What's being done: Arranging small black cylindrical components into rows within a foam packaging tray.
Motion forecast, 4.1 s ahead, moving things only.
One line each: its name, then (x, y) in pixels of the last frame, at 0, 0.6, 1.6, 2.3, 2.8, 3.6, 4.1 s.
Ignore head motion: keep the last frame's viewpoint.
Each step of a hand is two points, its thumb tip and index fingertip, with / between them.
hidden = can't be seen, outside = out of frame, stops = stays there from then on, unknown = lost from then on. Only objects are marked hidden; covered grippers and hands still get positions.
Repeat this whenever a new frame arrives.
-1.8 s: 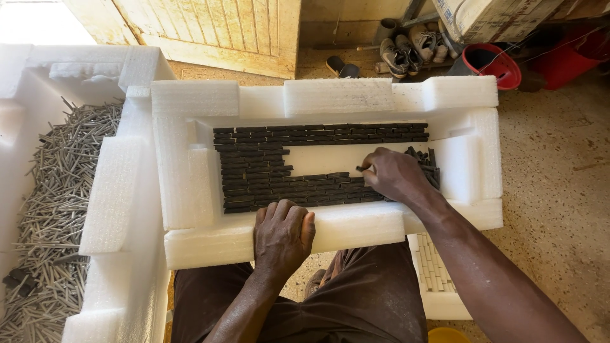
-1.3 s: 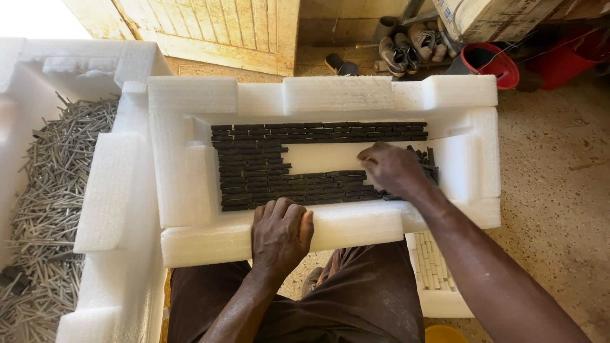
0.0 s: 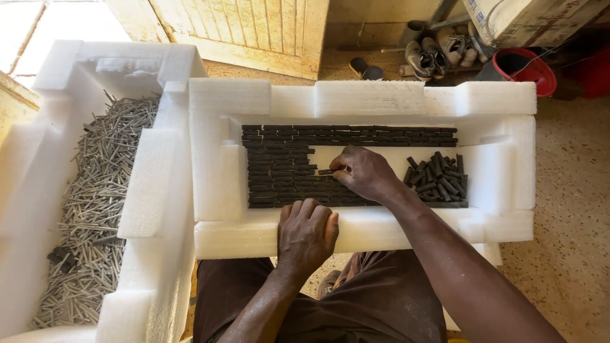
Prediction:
right hand: (335, 173)/(332, 168) (394, 171)/(388, 171) (423, 204)/(415, 195) (424, 205)/(417, 200) (423, 207)/(414, 199) (428, 208)/(412, 191) (428, 209)/(412, 198)

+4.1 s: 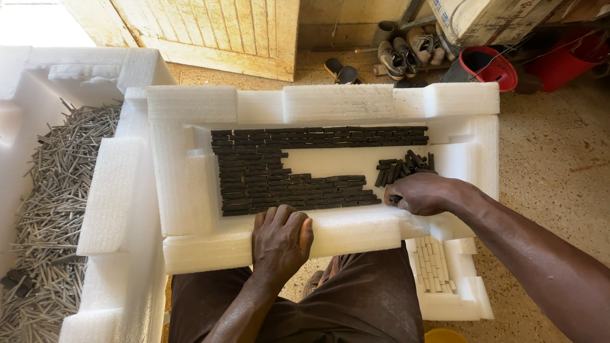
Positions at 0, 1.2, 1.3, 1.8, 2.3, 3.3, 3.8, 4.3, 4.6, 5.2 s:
small black cylinder: hidden (367, 156) (344, 161) (315, 172) (315, 172) (326, 171) (333, 170) stops
small black cylinder: hidden hidden hidden hidden hidden hidden (358, 157) (354, 169) stops
left hand: (310, 219)/(304, 226) (308, 218)/(304, 225) (308, 218)/(303, 225) (305, 219)/(301, 224) (297, 203)/(295, 206) (311, 175)/(305, 172) (315, 175)/(311, 169) (322, 180)/(325, 171) (319, 179)/(324, 171) (316, 174)/(325, 171)
right hand: (399, 207)/(385, 197) (373, 161)/(360, 153) (349, 164)/(336, 159) (332, 156)/(321, 145) (340, 148)/(339, 141) (336, 174)/(327, 166) (355, 163)/(351, 153) (359, 169)/(356, 161) (358, 170)/(355, 164) (355, 163)/(354, 162)

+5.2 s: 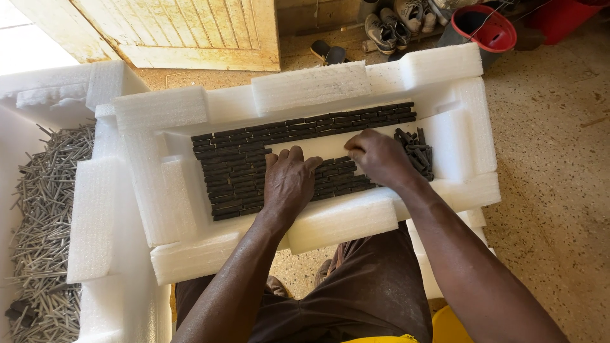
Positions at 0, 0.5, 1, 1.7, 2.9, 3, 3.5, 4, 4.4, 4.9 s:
small black cylinder: hidden hidden (335, 169) (290, 156) (292, 162) (292, 162) (292, 162) hidden hidden hidden
small black cylinder: hidden hidden hidden hidden (373, 175) (373, 174) (343, 152) (322, 151) (308, 160) (311, 160)
left hand: (311, 167)/(319, 163) (338, 175)/(334, 155) (339, 178)/(338, 166) (286, 162)/(288, 156) (273, 153)/(299, 156) (274, 153)/(301, 157) (278, 153)/(298, 153) (287, 156)/(297, 158) (301, 163)/(301, 161) (302, 161)/(299, 160)
right hand: (350, 151)/(349, 149) (340, 155)/(342, 146) (345, 161)/(337, 148) (352, 157)/(353, 146) (381, 179)/(383, 175) (382, 178)/(384, 177) (349, 159)/(347, 151) (318, 156)/(316, 157) (316, 158)/(315, 156) (384, 150)/(381, 145)

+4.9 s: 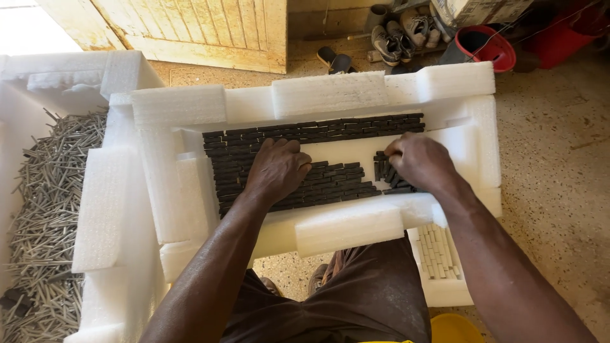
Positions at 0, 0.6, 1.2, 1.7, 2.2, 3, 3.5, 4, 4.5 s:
small black cylinder: hidden hidden (407, 150) (337, 156) stops
small black cylinder: hidden hidden hidden hidden hidden hidden hidden (346, 146) (288, 159)
left hand: (311, 164)/(307, 163) (311, 166)/(303, 166) (309, 165)/(304, 164) (311, 165)/(305, 166) (310, 164)/(304, 166) (306, 158)/(307, 160) (271, 129)/(281, 123) (265, 125)/(277, 119) (266, 125)/(277, 119)
right hand: (392, 158)/(389, 154) (388, 170)/(392, 163) (406, 157)/(407, 149) (344, 157)/(340, 149) (344, 162)/(339, 159) (370, 148)/(360, 147) (386, 156)/(382, 149) (351, 150)/(347, 146) (292, 159)/(289, 157)

